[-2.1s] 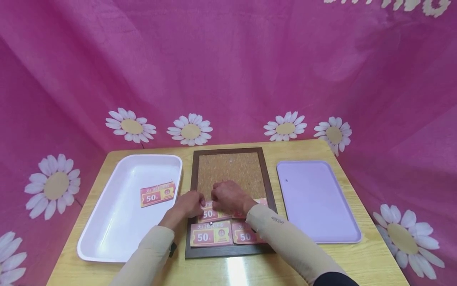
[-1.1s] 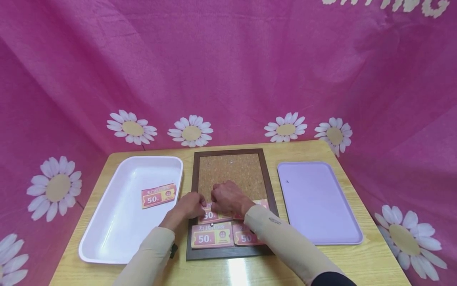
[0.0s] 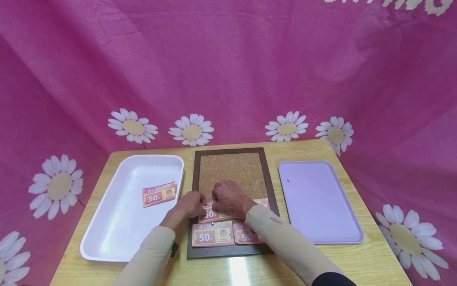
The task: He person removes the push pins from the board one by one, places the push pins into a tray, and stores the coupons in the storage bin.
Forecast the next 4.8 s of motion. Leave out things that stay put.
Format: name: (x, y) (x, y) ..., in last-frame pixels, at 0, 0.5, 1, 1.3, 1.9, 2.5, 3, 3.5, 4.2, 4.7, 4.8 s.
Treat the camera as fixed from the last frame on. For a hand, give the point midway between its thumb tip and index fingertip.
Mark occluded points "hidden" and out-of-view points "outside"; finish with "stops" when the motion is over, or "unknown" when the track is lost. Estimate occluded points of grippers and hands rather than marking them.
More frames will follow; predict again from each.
pink and yellow coupon: (216, 211) (216, 211) (216, 211) (215, 210) (215, 209) (213, 206) (212, 203) (208, 199) (202, 195) (195, 192) (194, 192)
left hand: (210, 207) (211, 207) (209, 205) (208, 205) (208, 204) (208, 199) (208, 195) (206, 189) (198, 183) (190, 181) (189, 180)
right hand: (219, 201) (219, 201) (220, 200) (220, 200) (224, 198) (228, 197) (232, 197) (239, 195) (246, 193) (252, 190) (253, 190)

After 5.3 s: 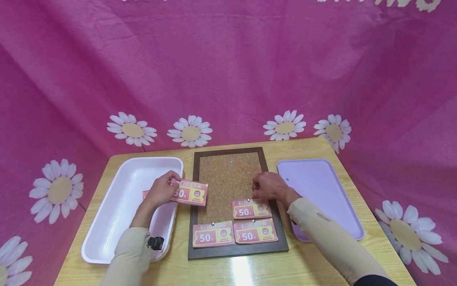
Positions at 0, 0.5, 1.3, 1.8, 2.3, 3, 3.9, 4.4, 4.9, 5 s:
pink and yellow coupon: (189, 192) (181, 190) (170, 188) (165, 188) (161, 189) (157, 192) (158, 197) (158, 200) stops
left hand: (183, 180) (175, 178) (164, 178) (159, 178) (156, 179) (152, 182) (153, 188) (154, 190) stops
right hand: (257, 190) (262, 189) (269, 189) (272, 187) (274, 187) (278, 186) (287, 182) stops

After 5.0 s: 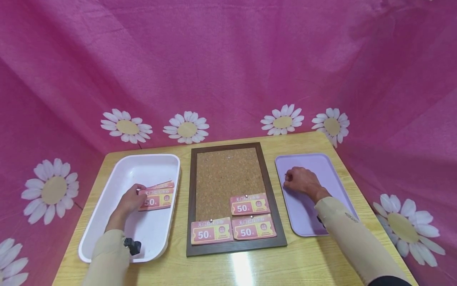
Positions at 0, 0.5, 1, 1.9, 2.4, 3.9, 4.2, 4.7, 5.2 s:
left hand: (151, 190) (150, 188) (151, 183) (171, 177) (185, 174) (220, 187) (225, 190) (233, 195) (238, 198)
right hand: (287, 180) (287, 180) (286, 178) (280, 177) (276, 178) (261, 187) (258, 190) (253, 194) (250, 195)

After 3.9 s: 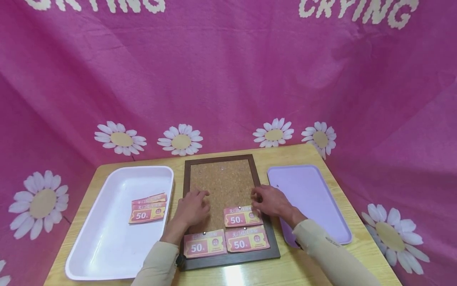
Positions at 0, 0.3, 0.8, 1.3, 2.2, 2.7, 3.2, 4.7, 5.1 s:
left hand: (213, 197) (218, 201) (226, 205) (231, 208) (232, 211) stops
right hand: (254, 197) (251, 200) (246, 204) stops

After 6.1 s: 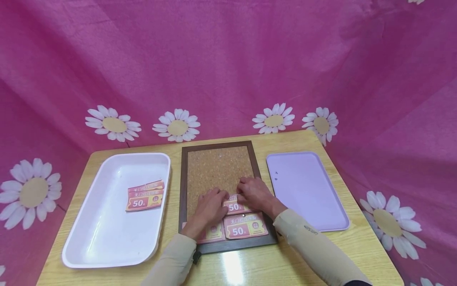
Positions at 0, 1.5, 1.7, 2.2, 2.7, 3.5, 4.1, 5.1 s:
pink and yellow coupon: (242, 203) (242, 203) (243, 203) (242, 202) (239, 201) (232, 200) (226, 197) (214, 191)
left hand: (231, 199) (231, 200) (231, 199) (230, 198) (229, 197) (225, 193) (219, 190) (207, 183)
right hand: (241, 192) (241, 191) (241, 190) (243, 189) (246, 187) (252, 185) (258, 186) (268, 185)

